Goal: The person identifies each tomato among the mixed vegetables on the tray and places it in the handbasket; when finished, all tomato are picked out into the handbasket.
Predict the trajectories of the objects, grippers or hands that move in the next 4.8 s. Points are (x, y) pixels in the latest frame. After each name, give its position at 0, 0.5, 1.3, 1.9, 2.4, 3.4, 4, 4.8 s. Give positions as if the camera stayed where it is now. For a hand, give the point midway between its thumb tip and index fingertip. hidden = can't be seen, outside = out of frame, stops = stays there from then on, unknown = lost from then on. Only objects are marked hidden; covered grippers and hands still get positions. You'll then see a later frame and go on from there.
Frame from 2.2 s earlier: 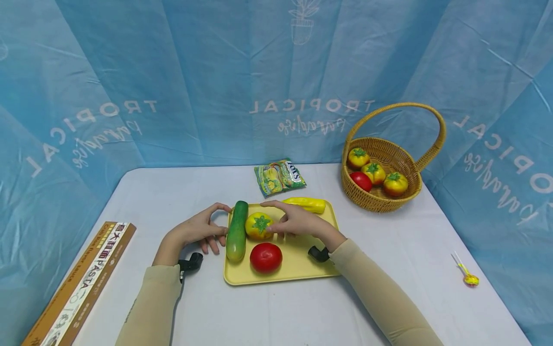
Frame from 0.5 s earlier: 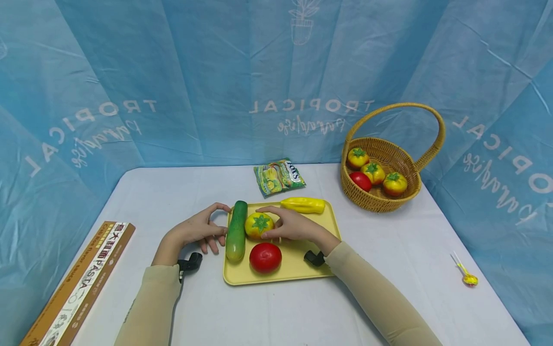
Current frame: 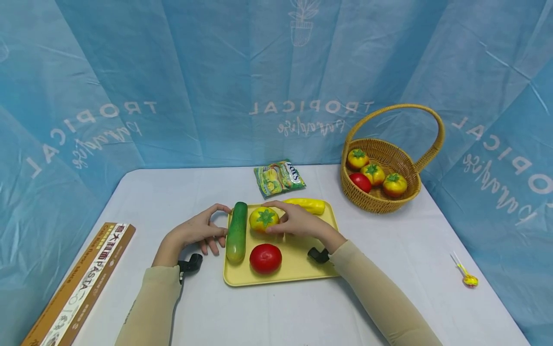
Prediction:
yellow tomato with green stem: (264, 220) (284, 199) (337, 169) (361, 166) (363, 168) (357, 166) stops
right hand: (258, 218) (279, 196) (333, 167) (356, 165) (359, 166) (363, 160) (348, 155) (291, 193)

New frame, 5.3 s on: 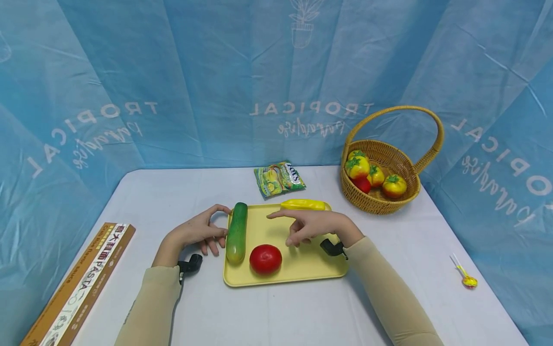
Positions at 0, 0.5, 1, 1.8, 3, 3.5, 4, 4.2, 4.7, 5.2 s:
red tomato: (265, 259) (265, 259) (265, 259) (265, 260) (324, 192) (348, 175) (362, 172) (366, 172) (375, 174) (378, 190)
right hand: (271, 230) (263, 248) (261, 251) (262, 255) (322, 190) (345, 174) (360, 170) (364, 169) (372, 170) (373, 170)

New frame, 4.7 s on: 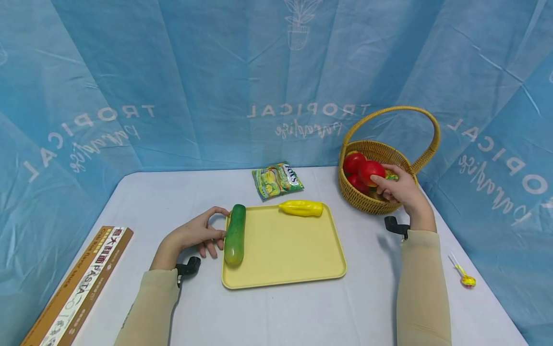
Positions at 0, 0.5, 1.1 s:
red tomato: (372, 174) (375, 191) (375, 191)

